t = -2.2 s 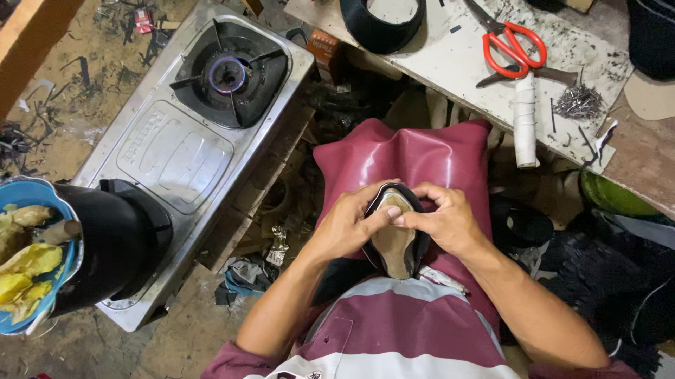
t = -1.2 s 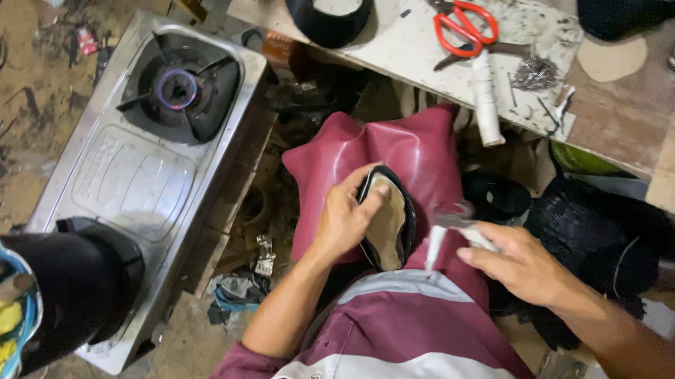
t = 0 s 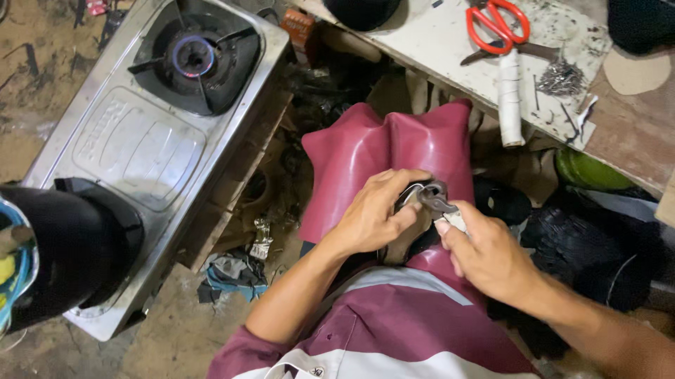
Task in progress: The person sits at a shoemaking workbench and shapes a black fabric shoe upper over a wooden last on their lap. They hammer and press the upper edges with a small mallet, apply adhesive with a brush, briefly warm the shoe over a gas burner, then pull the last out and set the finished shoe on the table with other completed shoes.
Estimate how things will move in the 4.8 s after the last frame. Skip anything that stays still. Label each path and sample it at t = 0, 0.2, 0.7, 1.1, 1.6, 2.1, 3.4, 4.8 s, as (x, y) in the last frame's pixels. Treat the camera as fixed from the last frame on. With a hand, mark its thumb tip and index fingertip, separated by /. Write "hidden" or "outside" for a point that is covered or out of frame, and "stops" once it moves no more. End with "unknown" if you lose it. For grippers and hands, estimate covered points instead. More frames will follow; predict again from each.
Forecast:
black shoe upper on wooden last: (409, 221) (405, 221) (408, 227) (403, 225) (397, 226) (391, 227) (380, 188) (400, 225)
lasting pliers with white-wrapped handles: (448, 214) (442, 215) (444, 219) (440, 218) (433, 218) (421, 214) (453, 300) (453, 300)
left hand: (414, 208)/(425, 176) (410, 204)/(424, 176) (405, 202)/(423, 178) (405, 192)/(419, 174) (406, 190)/(411, 184) (388, 195)/(395, 172) (336, 163)/(328, 109) (367, 190)/(395, 192)
right hand: (441, 226)/(439, 222) (436, 226)/(439, 224) (442, 230)/(455, 232) (436, 229)/(450, 230) (432, 233)/(448, 232) (421, 225)/(425, 232) (473, 224)/(431, 218) (419, 274)/(408, 279)

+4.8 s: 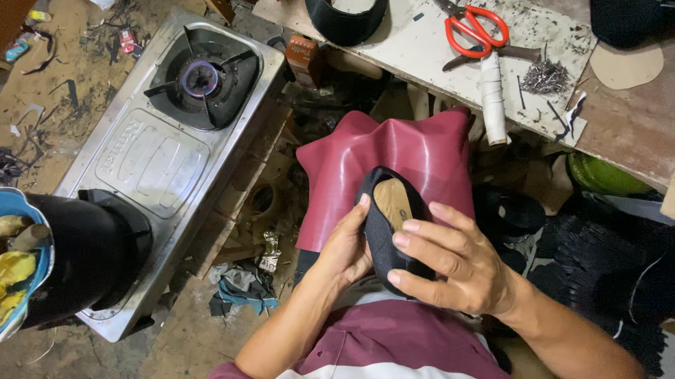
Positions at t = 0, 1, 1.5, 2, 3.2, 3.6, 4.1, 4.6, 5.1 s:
black shoe upper on wooden last: (397, 230) (398, 270) (400, 269) (404, 267) (395, 236) (381, 222) (387, 219) (394, 226) (428, 252)
lasting pliers with white-wrapped handles: (447, 302) (447, 302) (447, 302) (447, 302) (447, 302) (447, 302) (440, 299) (465, 264) (471, 253)
left hand: (361, 196)/(390, 197) (368, 238)/(377, 223) (363, 234)/(368, 233) (362, 237)/(421, 239) (395, 211)/(384, 172) (375, 183)/(382, 172) (382, 174)/(386, 160) (392, 192)/(395, 170) (430, 237)/(434, 210)
right hand: (406, 273)/(392, 275) (440, 247)/(440, 239) (448, 244)/(445, 241) (448, 240)/(441, 237) (405, 213)/(402, 201) (419, 250)/(431, 228) (441, 311)/(441, 276) (464, 290)/(470, 282) (472, 271)/(459, 270)

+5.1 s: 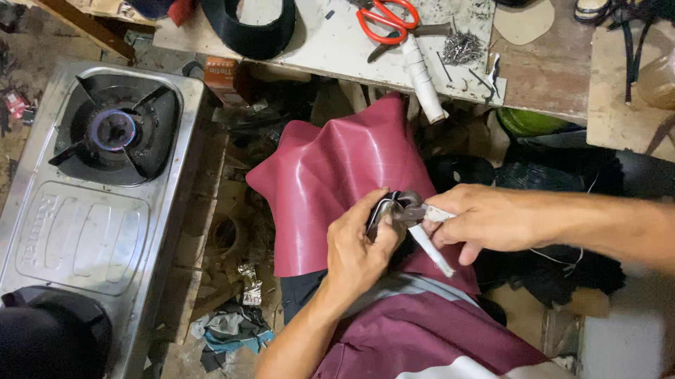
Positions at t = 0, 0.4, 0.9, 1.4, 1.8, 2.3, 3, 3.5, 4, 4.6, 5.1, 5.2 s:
black shoe upper on wooden last: (390, 232) (407, 233) (374, 217) (373, 223) (355, 229) (351, 229) (351, 224) (351, 220) (349, 219) (350, 215) (352, 220) (354, 223)
lasting pliers with white-wrapped handles: (426, 221) (456, 215) (408, 199) (410, 203) (383, 215) (406, 266) stops
left hand: (388, 217)/(385, 190) (404, 226)/(406, 196) (372, 196)/(377, 160) (369, 195)/(379, 167) (349, 190)/(347, 180) (331, 192)/(332, 178) (331, 188)/(333, 172) (334, 182)/(336, 165) (338, 180)/(338, 158) (339, 177)/(339, 156) (342, 182)/(339, 172) (344, 182)/(340, 173)
right hand: (433, 237)/(423, 239) (454, 223)/(471, 234) (405, 208)/(406, 202) (405, 215)/(419, 214) (390, 227)/(397, 218) (413, 244)/(414, 223) (460, 40)/(462, 31) (419, 81)/(419, 83) (350, 173)/(349, 168) (351, 170)/(351, 166) (349, 178)/(350, 170) (349, 179)/(351, 172)

